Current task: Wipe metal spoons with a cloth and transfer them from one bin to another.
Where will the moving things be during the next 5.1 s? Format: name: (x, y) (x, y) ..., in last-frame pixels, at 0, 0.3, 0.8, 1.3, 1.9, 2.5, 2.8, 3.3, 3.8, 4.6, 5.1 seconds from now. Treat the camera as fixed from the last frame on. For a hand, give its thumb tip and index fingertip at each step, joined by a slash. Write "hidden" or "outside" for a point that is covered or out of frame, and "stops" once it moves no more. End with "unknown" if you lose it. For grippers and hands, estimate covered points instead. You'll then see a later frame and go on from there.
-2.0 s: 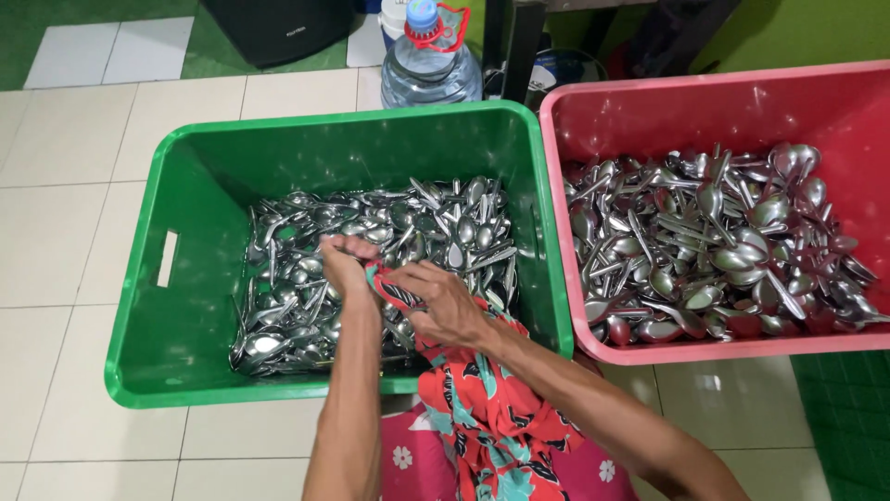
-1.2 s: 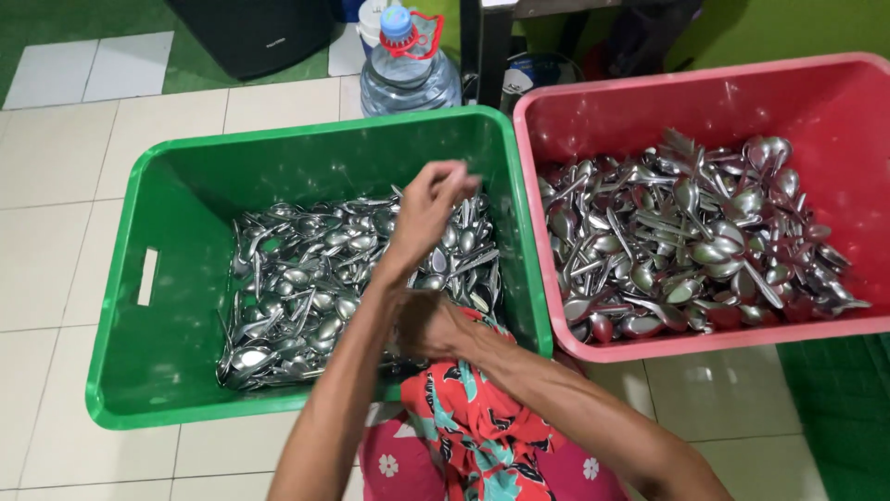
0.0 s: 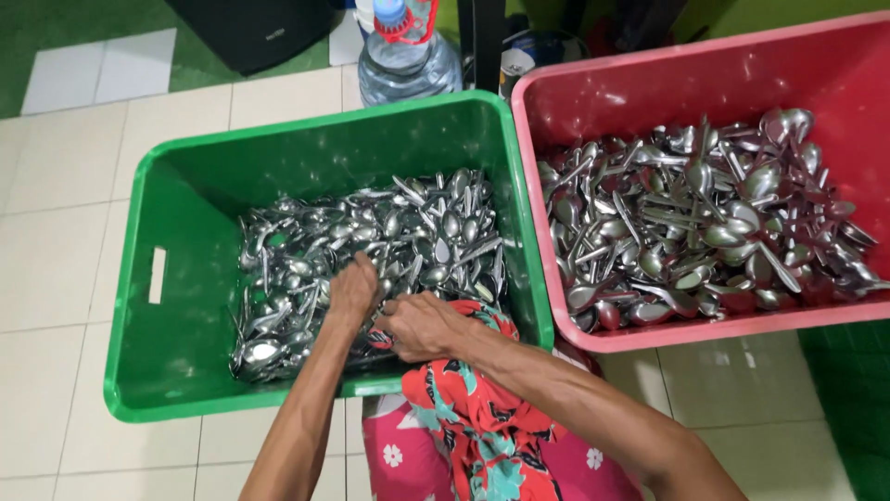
red floral cloth: (477, 411) (475, 405) (475, 405) (469, 368) (476, 364) (474, 361) (472, 362) (467, 379) (474, 383) (473, 384) (468, 364)
metal spoon: hidden (383, 253) (387, 224) (398, 238) (412, 231) (399, 224) (372, 224) (388, 239) (386, 246) (386, 248) (422, 224)
left hand: (369, 273)/(363, 265) (381, 274)/(388, 263) (374, 254)/(381, 266) (390, 259)/(402, 275) (393, 264)/(403, 283) (378, 258)/(397, 261) (359, 251)/(376, 255) (377, 253)/(389, 269) (383, 259)/(390, 267) (388, 256)/(393, 269) (429, 292)/(415, 299)
right hand: (400, 341)/(392, 333) (397, 344)/(393, 334) (391, 328)/(383, 322) (401, 232)/(407, 215) (448, 215)/(450, 196) (450, 210)/(448, 194) (444, 215)/(440, 184) (410, 228)/(391, 211) (410, 240)/(382, 228) (403, 263)/(387, 240) (424, 222)/(433, 225)

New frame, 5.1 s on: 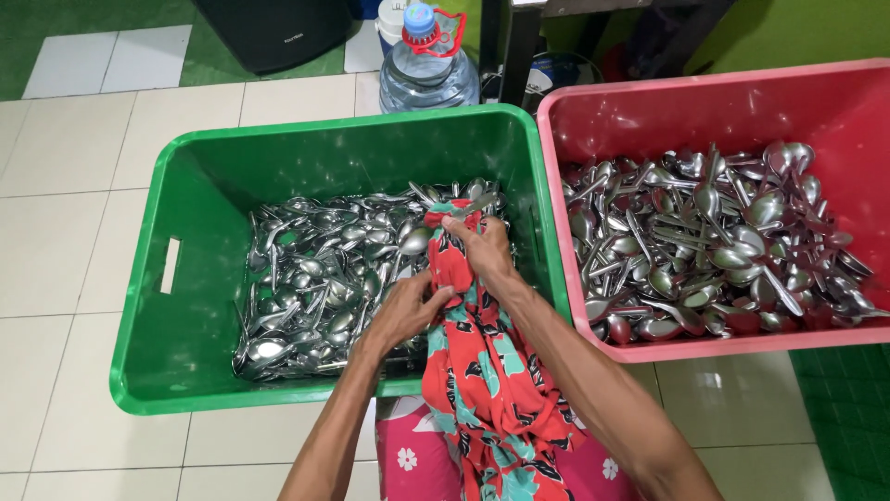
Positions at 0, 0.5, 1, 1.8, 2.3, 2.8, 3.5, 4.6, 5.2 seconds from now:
red floral cloth: (484, 369) (487, 368) (487, 380) (492, 398) (490, 386) (481, 378) (486, 413) (489, 395) (489, 386)
metal spoon: (445, 227) (442, 231) (400, 246) (391, 258) (390, 248) (397, 251) (442, 170) (626, 183) (626, 183)
metal spoon: hidden hidden hidden hidden hidden hidden hidden (398, 272) (409, 235)
left hand: (450, 294)/(434, 301) (409, 260)/(420, 272) (381, 250)/(384, 260) (371, 238)/(372, 259) (354, 238)/(370, 247) (353, 238)/(373, 255) (382, 203)/(401, 188) (397, 291)/(389, 276) (402, 255)/(400, 254)
right hand: (448, 225)/(455, 229) (429, 231)/(439, 238) (442, 226)/(433, 210) (414, 287)/(423, 280) (416, 232)/(424, 215) (413, 239)/(400, 253) (410, 284)/(424, 286) (441, 237)/(447, 239) (444, 229)/(443, 224)

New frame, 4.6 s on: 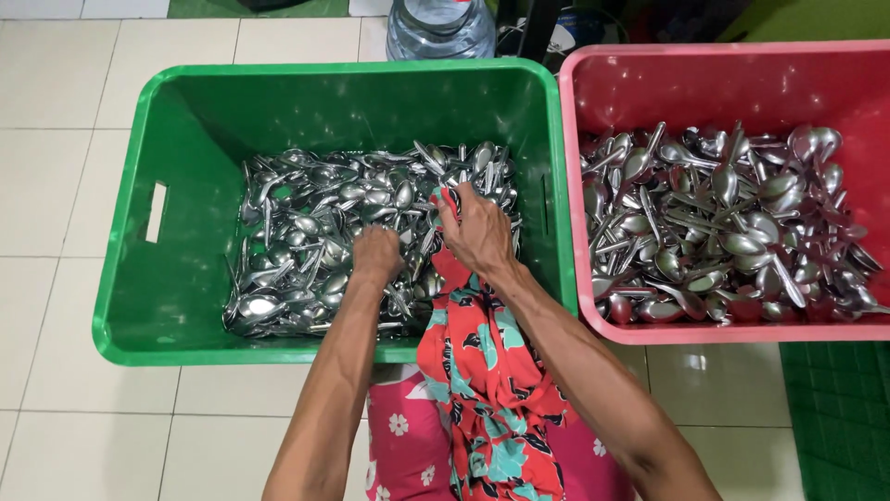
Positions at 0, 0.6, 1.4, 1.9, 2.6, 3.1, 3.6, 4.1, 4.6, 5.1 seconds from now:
red floral cloth: (487, 369) (487, 360) (489, 341) (491, 355) (491, 343) (496, 365) (493, 365) (491, 352) (496, 348) (490, 361)
metal spoon: (396, 237) (410, 198) (426, 196) (422, 209) (441, 191) (409, 221) (407, 177) (468, 145) (387, 193) (430, 228)
left hand: (394, 256)/(387, 241) (402, 219)/(399, 218) (409, 219)/(407, 215) (390, 201)/(407, 216) (403, 207)/(411, 228) (407, 205)/(401, 231) (423, 211)/(426, 220) (456, 257)/(429, 269) (391, 210)/(407, 217) (419, 232)/(432, 255)
right hand: (444, 203)/(450, 205) (448, 193)/(448, 188) (485, 173)/(485, 173) (448, 197)/(446, 178) (490, 184)/(488, 154) (434, 266)/(437, 245) (418, 241)/(433, 251) (441, 206)/(457, 219) (454, 201)/(453, 198) (444, 212)/(447, 206)

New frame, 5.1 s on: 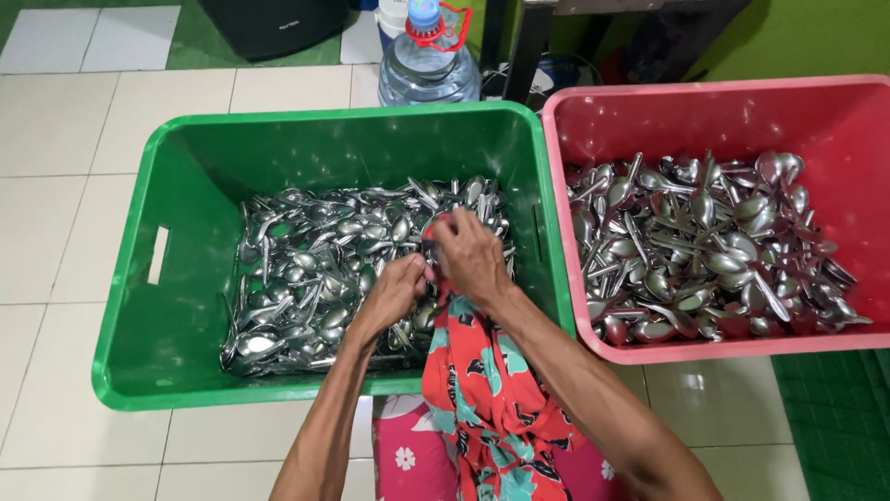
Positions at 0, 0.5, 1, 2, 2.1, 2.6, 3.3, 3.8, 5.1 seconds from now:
red floral cloth: (489, 387) (489, 384) (487, 371) (489, 371) (489, 371) (485, 373) (485, 377) (488, 398) (484, 421)
metal spoon: (428, 257) (429, 254) (431, 247) (435, 225) (433, 224) (428, 223) (438, 229) (414, 246) (811, 231)
left hand: (418, 262)/(431, 283) (416, 259)/(429, 277) (401, 256)/(424, 259) (413, 261)/(428, 249) (415, 260)/(426, 243) (413, 265)/(420, 230) (420, 257)/(421, 254) (407, 234)/(409, 220) (414, 211)/(407, 194)
right hand: (442, 242)/(444, 237) (445, 239)/(442, 227) (466, 216)/(467, 207) (441, 220)/(441, 224) (434, 225)/(439, 236) (434, 232)/(441, 242) (420, 245)/(428, 247) (413, 276)/(428, 278) (415, 313)/(415, 304)

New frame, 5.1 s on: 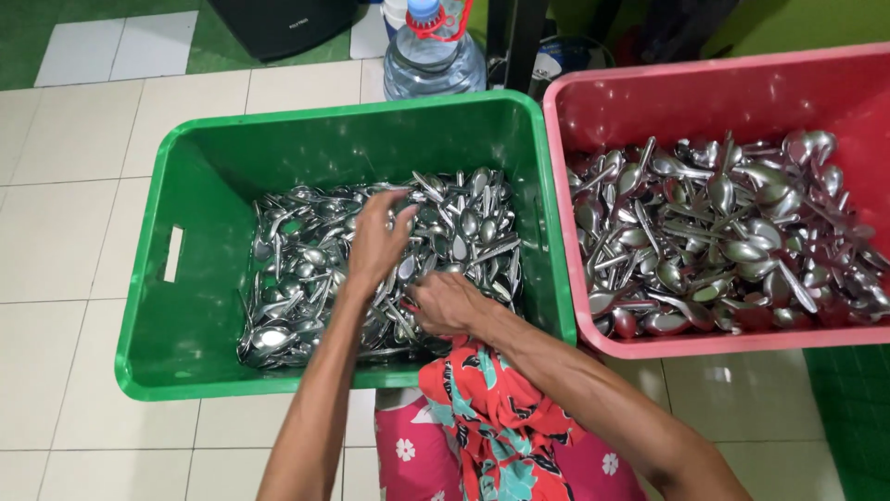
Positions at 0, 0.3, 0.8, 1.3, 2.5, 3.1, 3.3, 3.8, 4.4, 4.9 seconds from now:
red floral cloth: (491, 415) (490, 413) (490, 407) (486, 404) (493, 364) (497, 360) (496, 384) (495, 388) (496, 388) (491, 379)
metal spoon: hidden hidden (368, 256) (371, 227) (412, 218) (410, 251) (399, 252) (378, 219) (392, 216) (411, 236)
left hand: (413, 208)/(406, 191) (377, 278)/(382, 259) (377, 281)/(375, 266) (387, 253)/(388, 246) (381, 251)/(393, 253) (387, 256)/(389, 264) (393, 251)/(396, 260) (379, 237)/(388, 248) (406, 244)/(426, 243) (398, 258)/(417, 266)
right hand: (419, 309)/(420, 300) (424, 308)/(421, 299) (425, 305)/(419, 294) (417, 304)/(417, 293) (472, 218)/(472, 210) (462, 207)/(466, 188) (418, 278)/(407, 235) (406, 284)/(418, 288) (412, 283)/(421, 288) (435, 237)/(424, 231)

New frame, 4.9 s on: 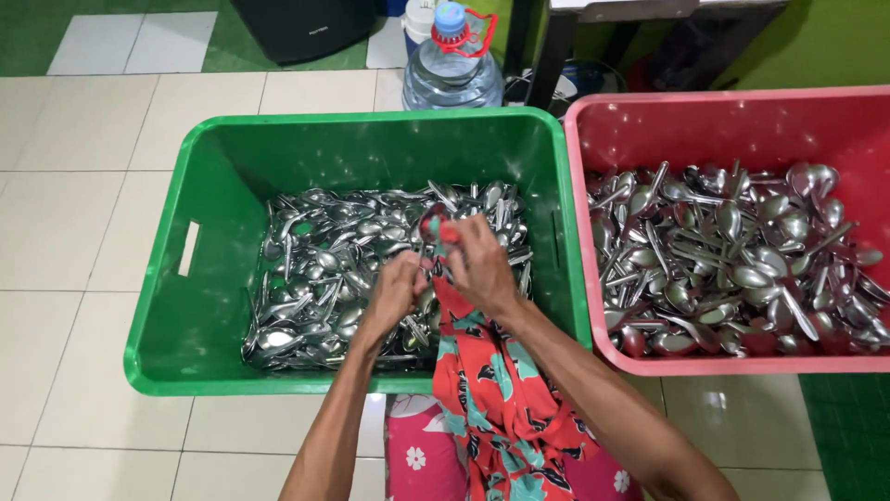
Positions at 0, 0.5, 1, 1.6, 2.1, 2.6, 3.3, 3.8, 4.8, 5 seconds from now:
red floral cloth: (501, 387) (510, 395) (506, 388) (503, 381) (509, 383) (501, 371) (504, 393) (498, 420) (507, 413) (505, 412)
metal spoon: (428, 239) (443, 238) (431, 237) (448, 243) (436, 235) (416, 228) (434, 280) (472, 173) hidden hidden
metal spoon: hidden hidden hidden hidden hidden hidden hidden hidden (354, 234) (330, 202)
left hand: (413, 259)/(431, 269) (425, 266)/(440, 282) (421, 263)/(432, 263) (432, 269)/(445, 279) (424, 262)/(434, 259) (400, 253)/(416, 249) (432, 230)/(447, 235) (405, 165)/(421, 154) (368, 256)/(364, 255) (334, 224)/(335, 228)
right hand: (453, 241)/(442, 234) (444, 263)/(447, 255) (453, 229)/(461, 227) (481, 206)/(474, 204) (472, 218)/(471, 205) (499, 211)/(493, 212) (429, 277)/(443, 284) (419, 323)/(441, 326) (442, 282)/(457, 288) (446, 273)/(458, 281)

